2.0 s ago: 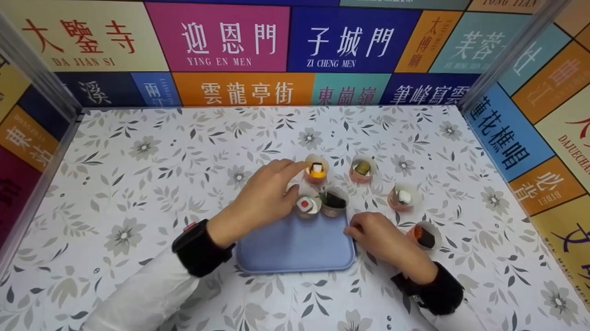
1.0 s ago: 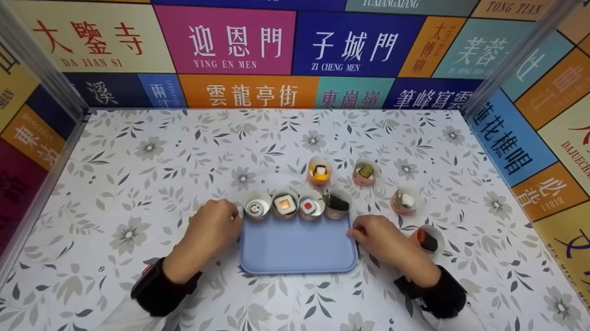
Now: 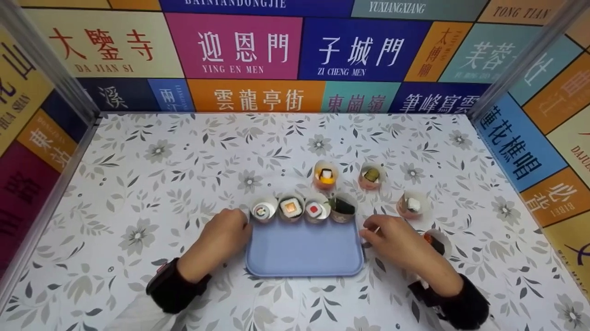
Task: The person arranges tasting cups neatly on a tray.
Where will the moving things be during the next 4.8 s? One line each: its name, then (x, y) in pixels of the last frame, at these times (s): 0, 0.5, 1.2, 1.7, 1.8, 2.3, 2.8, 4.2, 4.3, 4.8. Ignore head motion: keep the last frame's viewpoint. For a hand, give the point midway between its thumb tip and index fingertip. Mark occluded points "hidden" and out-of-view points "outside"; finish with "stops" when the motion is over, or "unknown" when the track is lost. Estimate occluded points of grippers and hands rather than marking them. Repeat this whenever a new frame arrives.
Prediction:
paper cup with orange roe seaweed sushi: (435, 243) (435, 243) (435, 243) (434, 246) (434, 246) (433, 245) (434, 241) (381, 236) (374, 236) (334, 238)
right hand: (367, 228) (394, 215) (441, 234) (434, 242) (433, 243) (429, 243) (430, 239) (377, 234) (370, 234) (332, 237)

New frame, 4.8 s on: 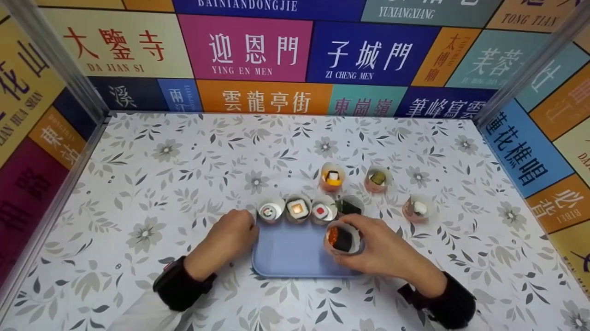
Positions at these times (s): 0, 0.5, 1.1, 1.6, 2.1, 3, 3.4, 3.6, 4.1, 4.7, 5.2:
paper cup with orange roe seaweed sushi: (342, 239) (311, 238) (282, 245) (271, 253) stops
right hand: (339, 238) (308, 239) (281, 247) (275, 253) (270, 246) (329, 221) (389, 210) (406, 206) (424, 195) (418, 201) (417, 201)

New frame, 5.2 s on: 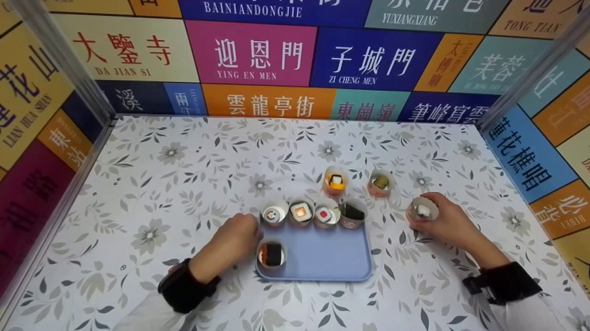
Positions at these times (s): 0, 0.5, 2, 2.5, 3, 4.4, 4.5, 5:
paper cup with white sushi: (422, 211) (424, 212) (381, 225) (332, 240) (307, 248) (302, 254) stops
right hand: (420, 206) (421, 206) (376, 220) (330, 237) (307, 246) (319, 242) (327, 238) (370, 206)

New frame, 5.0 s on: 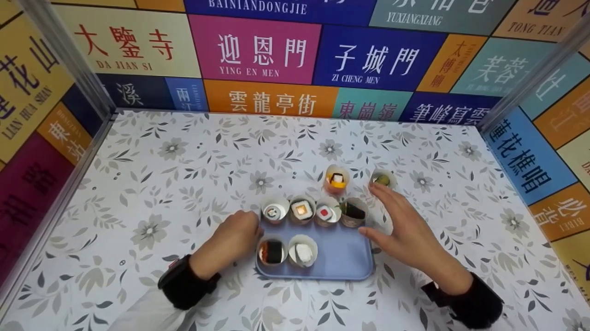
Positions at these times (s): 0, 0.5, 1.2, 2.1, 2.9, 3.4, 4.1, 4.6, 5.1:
paper cup with olive-green sushi: (382, 181) (382, 181) (381, 183) (387, 183) (389, 189) (382, 201) (356, 230) (339, 249) (333, 253)
right hand: (372, 205) (391, 184) (383, 174) (388, 179) (388, 184) (378, 194) (354, 226) (339, 244) (333, 248)

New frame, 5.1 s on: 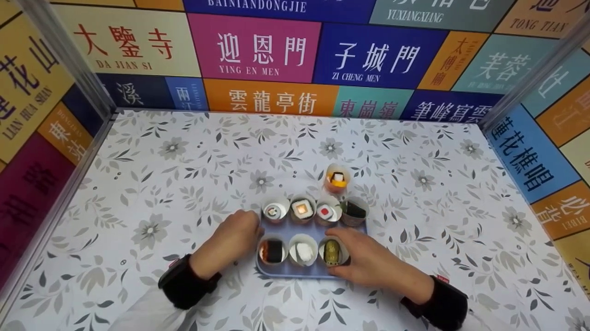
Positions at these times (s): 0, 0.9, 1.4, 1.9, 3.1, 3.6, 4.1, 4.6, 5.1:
paper cup with yellow egg sushi: (337, 178) (337, 178) (337, 178) (337, 178) (337, 178) (337, 179) (341, 178) (359, 170) (382, 179)
right hand: (333, 247) (334, 247) (362, 223) (367, 201) (342, 171) (338, 177) (341, 175) (358, 168) (378, 176)

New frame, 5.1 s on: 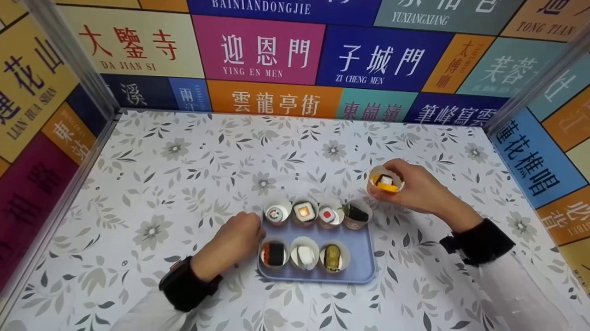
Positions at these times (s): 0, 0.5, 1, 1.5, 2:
paper cup with yellow egg sushi: (385, 183) (396, 203) (391, 229) (374, 253) hidden
right hand: (381, 179) (392, 202) (386, 228) (370, 248) unknown

